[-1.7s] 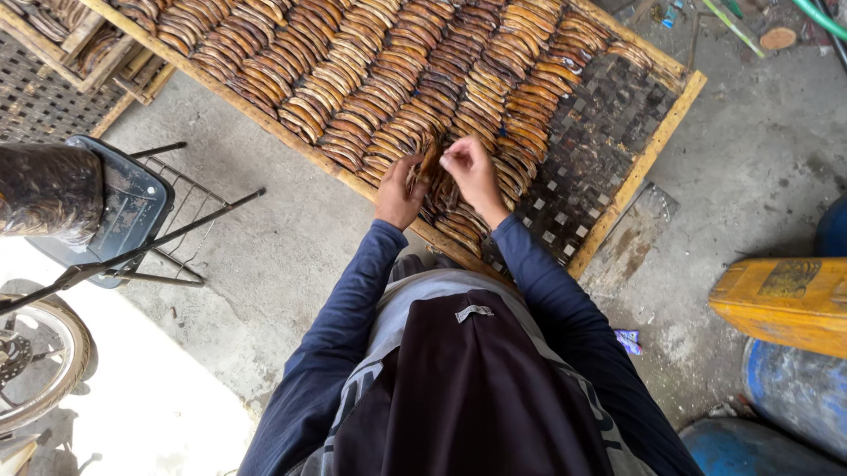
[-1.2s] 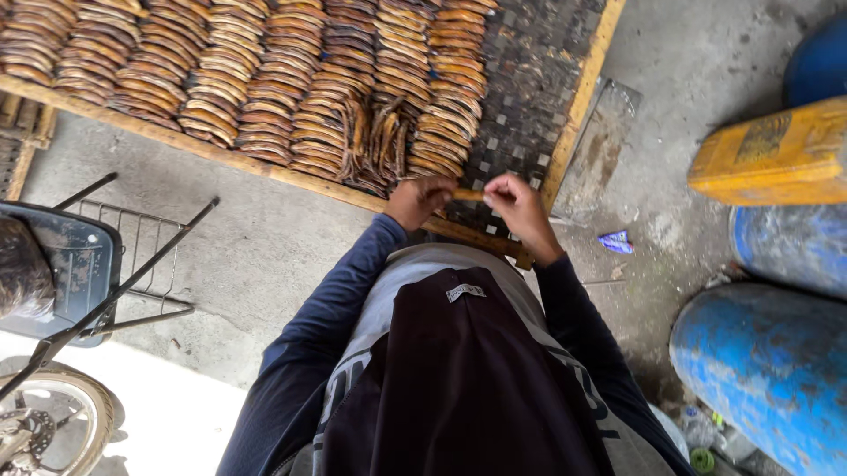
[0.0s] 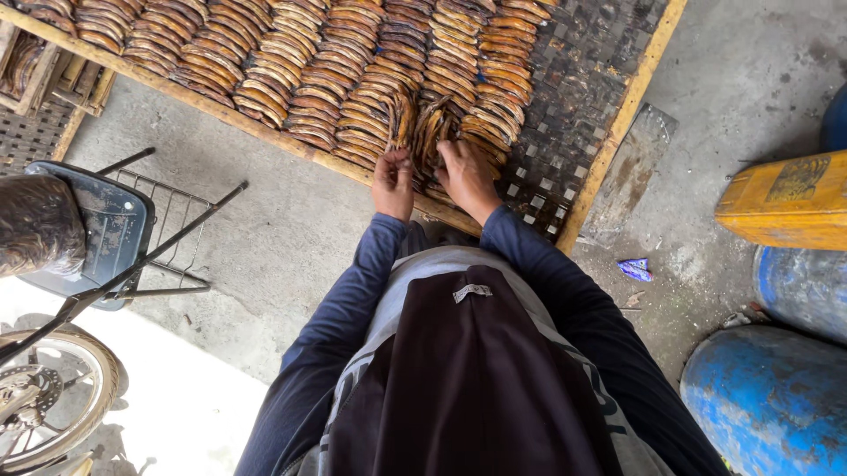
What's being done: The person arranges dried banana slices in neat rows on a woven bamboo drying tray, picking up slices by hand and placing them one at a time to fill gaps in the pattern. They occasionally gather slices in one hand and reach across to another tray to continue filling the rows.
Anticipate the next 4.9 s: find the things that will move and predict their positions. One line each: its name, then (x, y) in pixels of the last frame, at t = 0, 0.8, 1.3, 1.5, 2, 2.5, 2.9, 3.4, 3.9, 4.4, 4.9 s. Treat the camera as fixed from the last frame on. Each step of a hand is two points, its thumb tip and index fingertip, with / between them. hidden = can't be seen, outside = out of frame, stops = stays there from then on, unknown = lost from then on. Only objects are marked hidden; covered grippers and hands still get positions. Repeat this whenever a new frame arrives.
dried banana slice: (426, 152) (495, 189) (496, 224) (500, 222) hidden hidden hidden hidden hidden hidden hidden
dried banana slice: hidden hidden hidden hidden (434, 134) (467, 162) (482, 166) (496, 208) (502, 203) (499, 202) (494, 205)
dried banana slice: hidden hidden hidden hidden hidden hidden hidden (438, 145) (438, 145) (461, 158) (484, 170)
left hand: (409, 162)/(406, 155) (482, 188)/(488, 187) (482, 213)/(484, 211) (479, 207)/(482, 203) (431, 167)/(425, 151) (449, 156)/(447, 156) (474, 173)/(478, 174) (481, 203)/(475, 196) (471, 194)/(468, 187) (448, 150)/(447, 142) (484, 168)/(486, 164)
right hand: (439, 169)/(440, 150) (506, 192)/(497, 177) (513, 224)/(516, 222) (526, 215)/(526, 213) (457, 147)/(444, 134) (486, 173)/(491, 165) (486, 182)/(487, 157) (515, 213)/(516, 206) (528, 208)/(529, 206) (515, 204)/(520, 199) (514, 205)/(515, 203)

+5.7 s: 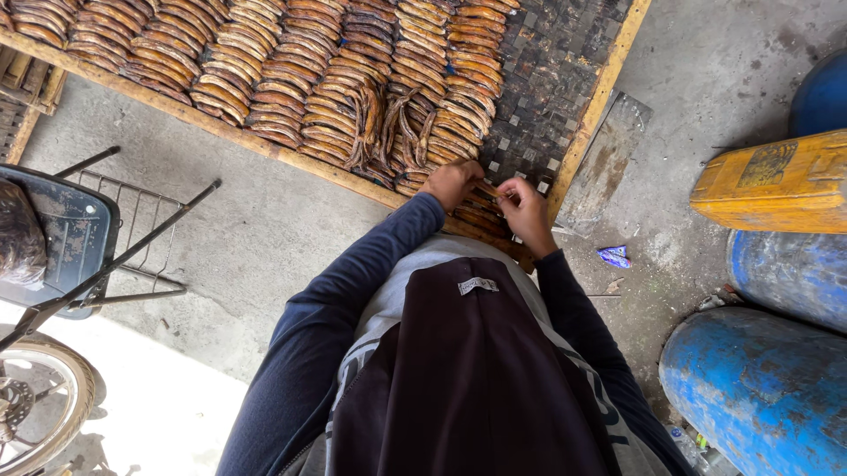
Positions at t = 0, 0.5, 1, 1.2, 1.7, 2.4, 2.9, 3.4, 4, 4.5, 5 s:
dried banana slice: hidden hidden hidden (410, 151) (427, 152) (485, 189) hidden hidden hidden hidden hidden
dried banana slice: hidden hidden hidden hidden hidden hidden hidden (407, 124) (495, 176) (499, 182) hidden
left hand: (474, 184)/(479, 174) (469, 196)/(472, 189) (450, 177)/(452, 170) (401, 145)/(398, 138) (434, 156)/(430, 139) (463, 181)/(471, 174) (416, 152)/(415, 144) (409, 154)/(404, 132) (475, 167)/(479, 159) (479, 179)/(482, 168) (380, 153)/(377, 149)
right hand: (499, 195)/(503, 188) (503, 205)/(502, 200) (504, 190)/(500, 184) (450, 167)/(426, 157) (439, 156)/(437, 148) (502, 196)/(505, 194) (451, 160)/(448, 149) (433, 134)/(434, 125) (512, 185)/(516, 181) (526, 194)/(526, 189) (410, 121)/(404, 99)

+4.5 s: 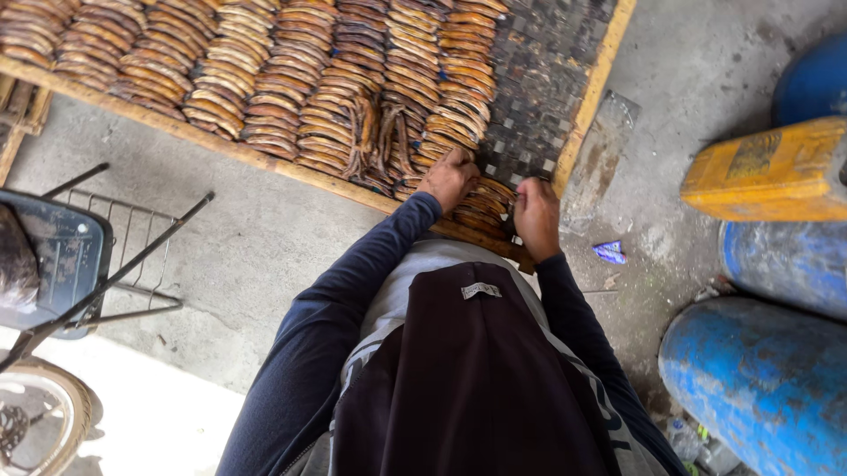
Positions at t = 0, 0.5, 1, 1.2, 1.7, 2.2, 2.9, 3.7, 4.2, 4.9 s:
dried banana slice: hidden (391, 132) (421, 151) (454, 158) (493, 144) (494, 175) (494, 178) hidden hidden hidden
dried banana slice: hidden hidden hidden hidden hidden hidden hidden (397, 121) (438, 143) (490, 157)
left hand: (474, 182)/(477, 172) (376, 161)/(372, 157) (403, 158)/(398, 137) (443, 167)/(442, 151) (477, 163)/(481, 154) (472, 171)/(472, 165) (462, 175)/(468, 159) (378, 151)/(385, 144) (432, 147)/(428, 149) (442, 151)/(441, 149)
right hand: (522, 195)/(522, 190) (404, 128)/(397, 106) (436, 154)/(439, 149) (466, 161)/(469, 155) (490, 173)/(492, 162) (514, 189)/(516, 185) (530, 186)/(526, 185) (416, 132)/(406, 116) (456, 164)/(459, 154) (504, 167)/(498, 157)

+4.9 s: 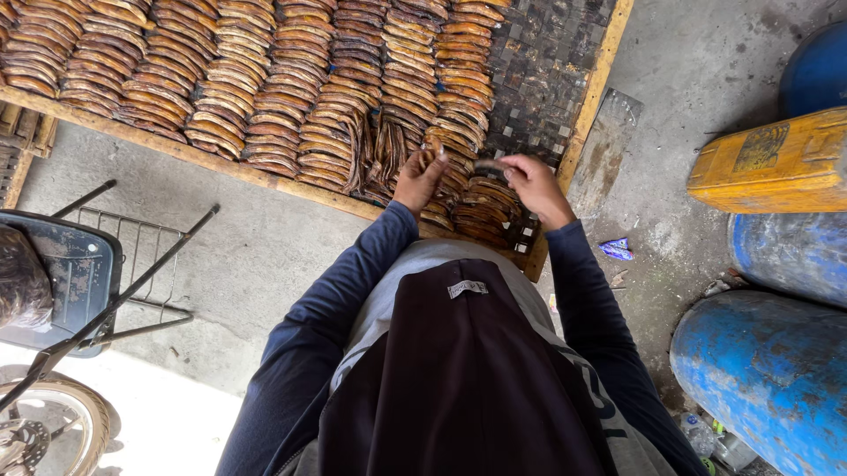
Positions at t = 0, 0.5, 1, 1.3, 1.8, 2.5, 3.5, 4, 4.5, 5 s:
dried banana slice: (439, 155) (473, 162) (467, 173) (507, 150) (492, 160) (492, 167) hidden hidden hidden hidden
dried banana slice: hidden hidden hidden hidden hidden hidden (468, 153) (484, 157) (500, 160) (500, 160)
left hand: (443, 159)/(441, 157) (474, 178)/(464, 170) (470, 168)/(472, 166) (456, 158)/(461, 155) (469, 166)/(468, 157) (472, 170)/(472, 162) (460, 143)/(471, 136) (477, 156)/(481, 147) (482, 158)/(479, 148) (467, 130)/(464, 129)
right hand: (505, 173)/(499, 163) (505, 181)/(503, 175) (482, 181)/(486, 172) (506, 163)/(502, 156) (506, 165)/(506, 154) (509, 170)/(498, 161) (471, 173)/(491, 150) (489, 170)/(493, 160) (516, 160)/(520, 156) (524, 161)/(524, 154)

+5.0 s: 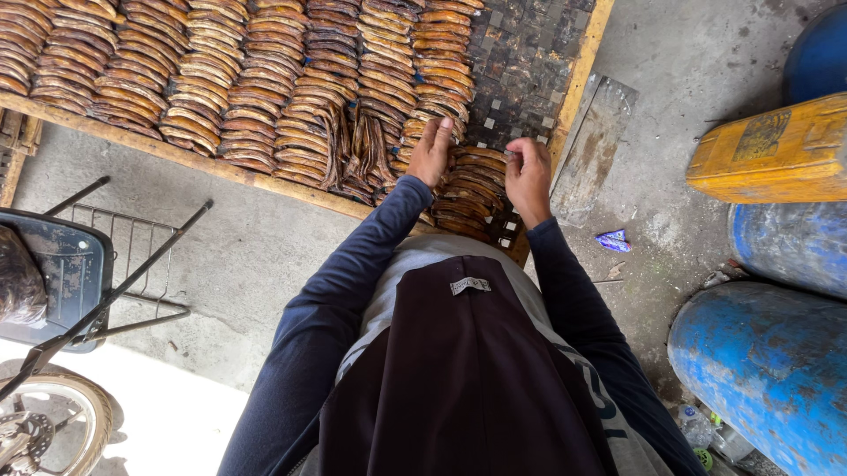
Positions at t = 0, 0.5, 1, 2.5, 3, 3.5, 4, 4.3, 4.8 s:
dried banana slice: hidden (454, 149) (488, 132) (496, 143) (496, 143) (496, 143) hidden hidden hidden
small bunch of dried banana slices: (372, 148) (372, 148) (372, 148) (364, 155) (374, 158) (393, 140) (438, 145) (411, 131) (399, 141)
dried banana slice: hidden hidden hidden hidden hidden hidden hidden (448, 158) (508, 146)
left hand: (450, 122)/(449, 121) (422, 102)/(473, 121) (469, 128)/(471, 118) (347, 176)/(339, 165) (350, 171)/(344, 161) (390, 135)/(403, 143) (440, 145)/(448, 146) (420, 145)/(425, 145) (417, 143)/(423, 138)
right hand: (510, 153)/(509, 146) (471, 158)/(466, 149) (500, 133)/(499, 126) (392, 135)/(367, 122) (393, 146)/(387, 135) (409, 171)/(405, 160) (459, 134)/(449, 129) (457, 140)/(452, 128) (513, 117)/(501, 109)

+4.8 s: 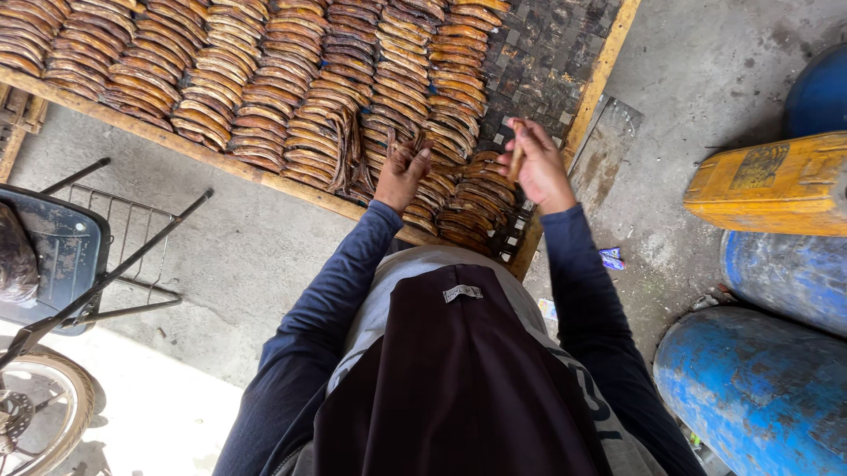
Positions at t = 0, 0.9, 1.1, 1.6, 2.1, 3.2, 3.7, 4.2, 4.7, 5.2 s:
small bunch of dried banana slices: (408, 148) (417, 164) (426, 166) (439, 171) hidden hidden hidden hidden hidden hidden
dried banana slice: (515, 161) (493, 146) (491, 148) hidden hidden hidden hidden hidden hidden hidden
dried banana slice: hidden hidden hidden (462, 171) (504, 136) hidden (501, 142) (501, 142) hidden hidden
dried banana slice: hidden hidden hidden hidden hidden hidden hidden hidden (451, 167) (472, 156)
left hand: (425, 152)/(431, 147) (434, 165)/(435, 171) (439, 168)/(449, 169) (458, 184)/(457, 166) (484, 134)/(475, 126) (480, 99)/(511, 119) (487, 128)/(489, 112) (469, 127)/(477, 120) (443, 172)/(443, 157) (451, 170)/(445, 163)
right hand: (522, 133)/(510, 124) (497, 142)/(492, 135) (508, 138)/(504, 127) (473, 156)/(473, 157) (521, 140)/(525, 135) (491, 140)/(494, 122) (521, 139)/(524, 134) (538, 144)/(534, 140) (468, 176)/(468, 171) (488, 151)/(497, 146)

